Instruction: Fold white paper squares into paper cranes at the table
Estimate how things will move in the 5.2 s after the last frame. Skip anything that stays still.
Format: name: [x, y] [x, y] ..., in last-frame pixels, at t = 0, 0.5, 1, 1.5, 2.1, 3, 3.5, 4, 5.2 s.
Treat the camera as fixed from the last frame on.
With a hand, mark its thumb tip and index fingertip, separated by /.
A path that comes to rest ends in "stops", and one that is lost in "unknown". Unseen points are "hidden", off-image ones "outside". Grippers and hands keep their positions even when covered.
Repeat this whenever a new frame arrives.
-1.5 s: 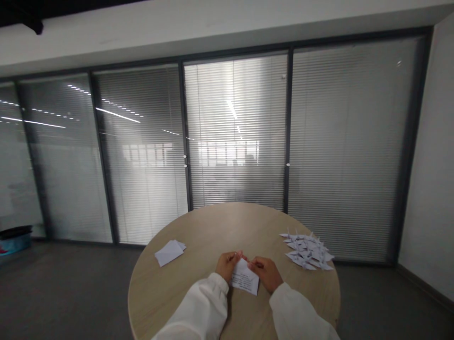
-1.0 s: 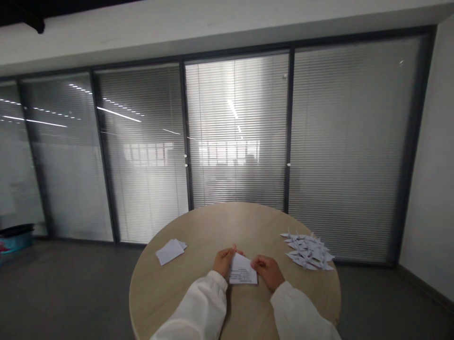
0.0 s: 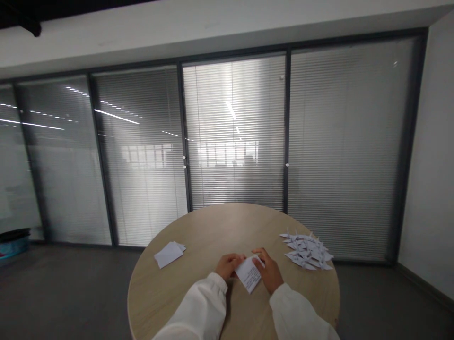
folded white paper square with printed text: [249, 274] [246, 269] [240, 259] [243, 261] [246, 265] [246, 266] [251, 261] [252, 256] [249, 259]
left hand: [245, 256]/[246, 262] [246, 261]/[244, 267] [239, 254]/[239, 258] [246, 263]/[246, 264] [247, 263]/[251, 270] [250, 270]/[252, 272] [252, 274]/[249, 269] [245, 257]/[243, 252] [238, 250]/[234, 243]
right hand: [254, 258]/[253, 254] [255, 260]/[249, 248] [248, 270]/[245, 267] [251, 262]/[250, 265] [250, 264]/[254, 266] [251, 265]/[252, 267] [254, 259]/[253, 261] [256, 256]/[256, 261] [252, 260]/[251, 260]

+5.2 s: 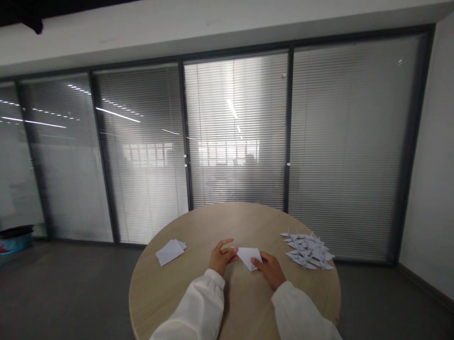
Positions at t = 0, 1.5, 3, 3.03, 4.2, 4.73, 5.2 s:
left hand: [238, 248]/[234, 241] [240, 249]/[241, 252] [245, 254]/[245, 263] [245, 254]/[244, 263] [249, 260]/[248, 268] [249, 259]/[249, 271] [249, 261]/[246, 275]

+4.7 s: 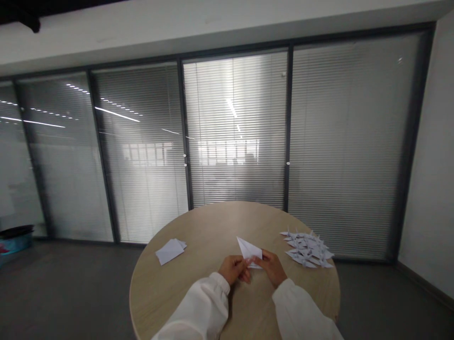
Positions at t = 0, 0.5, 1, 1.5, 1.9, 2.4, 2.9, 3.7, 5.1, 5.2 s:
folded white paper square with printed text: [250, 253] [251, 253] [250, 257] [249, 260] [248, 262] [247, 263] [246, 265] [249, 258] [248, 254] [247, 254]
left hand: [251, 259]/[250, 271] [250, 260]/[247, 274] [249, 259]/[248, 270] [247, 254]/[246, 266] [244, 251]/[243, 259] [238, 245]/[236, 257] [235, 244]/[234, 258] [251, 274]/[241, 236] [240, 250]/[240, 238] [239, 250]/[236, 237]
right hand: [254, 257]/[250, 255] [254, 256]/[250, 253] [252, 260]/[251, 262] [251, 262]/[250, 263] [250, 264]/[250, 265] [250, 266]/[249, 268] [249, 268]/[249, 269] [256, 254]/[255, 260] [254, 257]/[253, 258] [252, 258]/[253, 261]

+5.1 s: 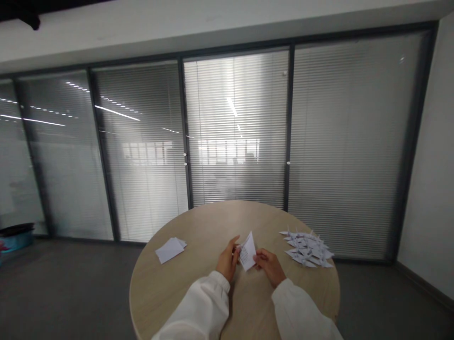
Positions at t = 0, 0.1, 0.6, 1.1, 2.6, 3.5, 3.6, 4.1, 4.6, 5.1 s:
folded white paper square with printed text: [248, 253] [247, 253] [251, 266] [248, 261] [248, 264] [241, 267] [241, 267] [241, 269] [244, 270] [245, 272]
left hand: [240, 249]/[240, 237] [239, 249]/[236, 236] [246, 261]/[245, 243] [244, 254]/[243, 251] [241, 250]/[245, 254] [238, 246]/[242, 252] [238, 246]/[243, 251] [243, 252]/[240, 251] [247, 255]/[243, 254] [247, 256]/[244, 254]
right hand: [254, 256]/[253, 257] [252, 258]/[253, 260] [251, 257]/[254, 255] [256, 259]/[254, 253] [256, 254]/[253, 248] [252, 265]/[245, 260] [252, 265]/[245, 260] [248, 270]/[243, 264] [248, 264]/[249, 268] [247, 265]/[249, 269]

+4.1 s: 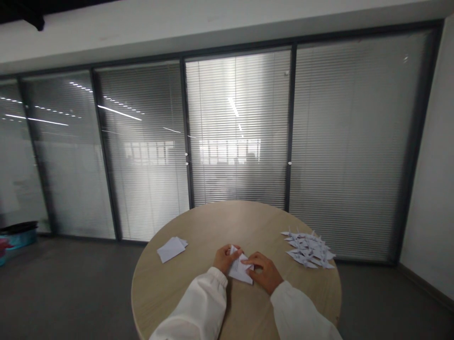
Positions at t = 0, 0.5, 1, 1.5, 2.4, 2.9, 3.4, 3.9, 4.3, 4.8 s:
left hand: [243, 251]/[240, 250] [246, 254]/[243, 253] [247, 255]/[244, 253] [247, 255]/[245, 253] [241, 248]/[244, 253] [240, 246]/[242, 255] [238, 244]/[240, 257] [249, 257]/[241, 262] stops
right hand: [248, 270]/[243, 263] [248, 263]/[249, 268] [247, 264]/[248, 269] [247, 268]/[248, 270] [247, 269]/[249, 272] [246, 270]/[248, 272] [246, 269]/[248, 271] [247, 269]/[249, 270] [248, 264]/[250, 267] [249, 262]/[250, 266]

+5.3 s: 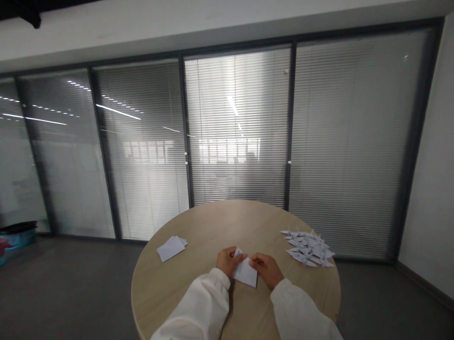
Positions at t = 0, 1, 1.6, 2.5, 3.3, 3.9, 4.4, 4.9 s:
left hand: [248, 255]/[240, 260] [243, 249]/[243, 256] [242, 245]/[244, 257] [245, 247]/[249, 257] [241, 245]/[245, 249] [238, 244]/[241, 246] [246, 253]/[247, 254] [250, 260]/[248, 268]
right hand: [249, 262]/[250, 265] [249, 262]/[251, 267] [249, 262]/[249, 266] [250, 260]/[250, 265] [251, 261]/[251, 266] [254, 257]/[254, 261] [258, 250]/[257, 252] [255, 255]/[252, 249]

